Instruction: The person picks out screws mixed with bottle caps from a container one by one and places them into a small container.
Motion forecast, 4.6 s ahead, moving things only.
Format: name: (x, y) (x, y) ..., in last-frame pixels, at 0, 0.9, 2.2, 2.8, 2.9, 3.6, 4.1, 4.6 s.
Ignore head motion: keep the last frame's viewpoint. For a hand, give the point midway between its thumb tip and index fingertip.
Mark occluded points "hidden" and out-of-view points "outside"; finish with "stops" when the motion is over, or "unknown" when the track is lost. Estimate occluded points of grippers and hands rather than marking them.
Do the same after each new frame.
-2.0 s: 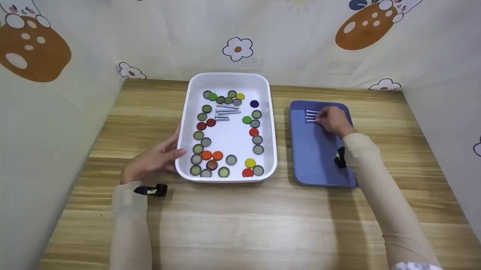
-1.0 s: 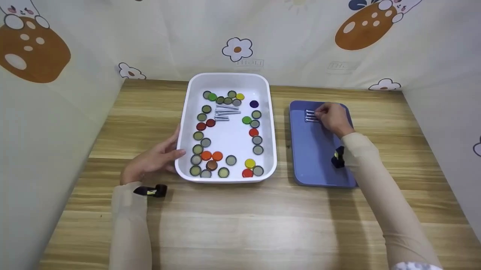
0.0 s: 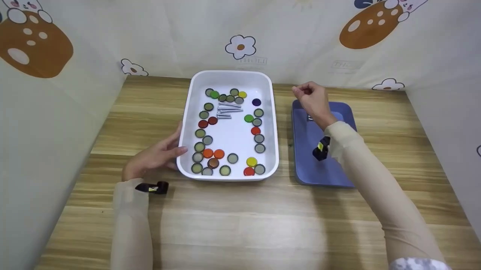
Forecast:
right hand: (291, 92) (265, 92) (233, 94) (227, 99) (226, 100) (225, 111) (227, 117) (225, 120)

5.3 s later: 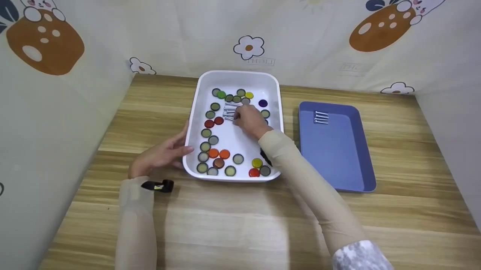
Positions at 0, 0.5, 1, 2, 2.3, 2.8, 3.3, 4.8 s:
short silver screw: (231, 119) (233, 122) (236, 118) (250, 104) (262, 106) (280, 105) (291, 106) (325, 126)
right hand: (231, 123) (233, 124) (238, 118) (254, 104) (265, 107) (282, 108) (293, 109) (326, 128)

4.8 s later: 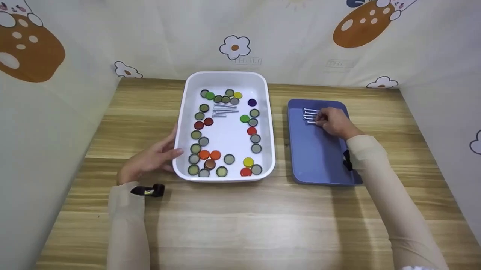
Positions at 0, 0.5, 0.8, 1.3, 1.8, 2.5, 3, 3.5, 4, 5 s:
right hand: (315, 125) (312, 124) (311, 124) (312, 123) (313, 119) (301, 110) (288, 109) (274, 104) (256, 101) (236, 96)

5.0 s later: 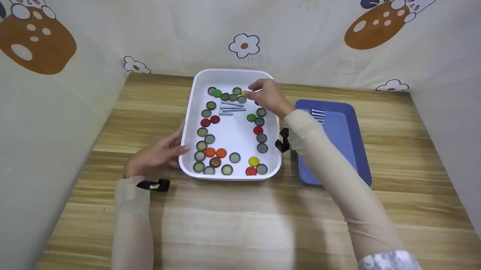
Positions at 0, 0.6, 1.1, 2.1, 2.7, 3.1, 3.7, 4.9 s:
short silver screw: (226, 114) (226, 114) (226, 114) (226, 114) (225, 114) (225, 114) (225, 115) (247, 89)
right hand: (244, 95) (234, 100) (227, 107) (226, 117) (225, 117) (226, 116) (229, 113) (250, 90)

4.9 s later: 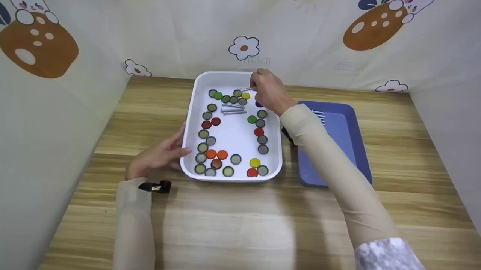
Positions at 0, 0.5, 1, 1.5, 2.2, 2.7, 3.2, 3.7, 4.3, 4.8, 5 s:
short silver screw: (247, 90) (263, 96) (274, 99) (285, 104) (302, 115) (311, 118) (317, 125) (319, 128) stops
right hand: (250, 92) (265, 97) (277, 102) (287, 107) (303, 117) (313, 122) (318, 127) (321, 130) stops

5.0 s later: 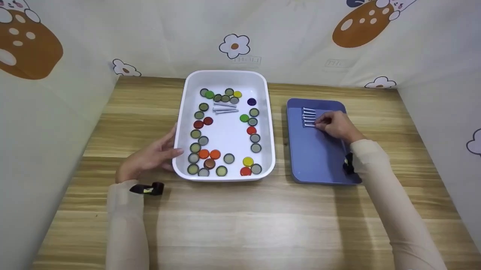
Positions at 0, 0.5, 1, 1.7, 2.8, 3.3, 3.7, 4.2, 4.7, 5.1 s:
right hand: (314, 127) (311, 120) (301, 117) (283, 112) (255, 110) (245, 108) (240, 105) (234, 104) (226, 101) (225, 102)

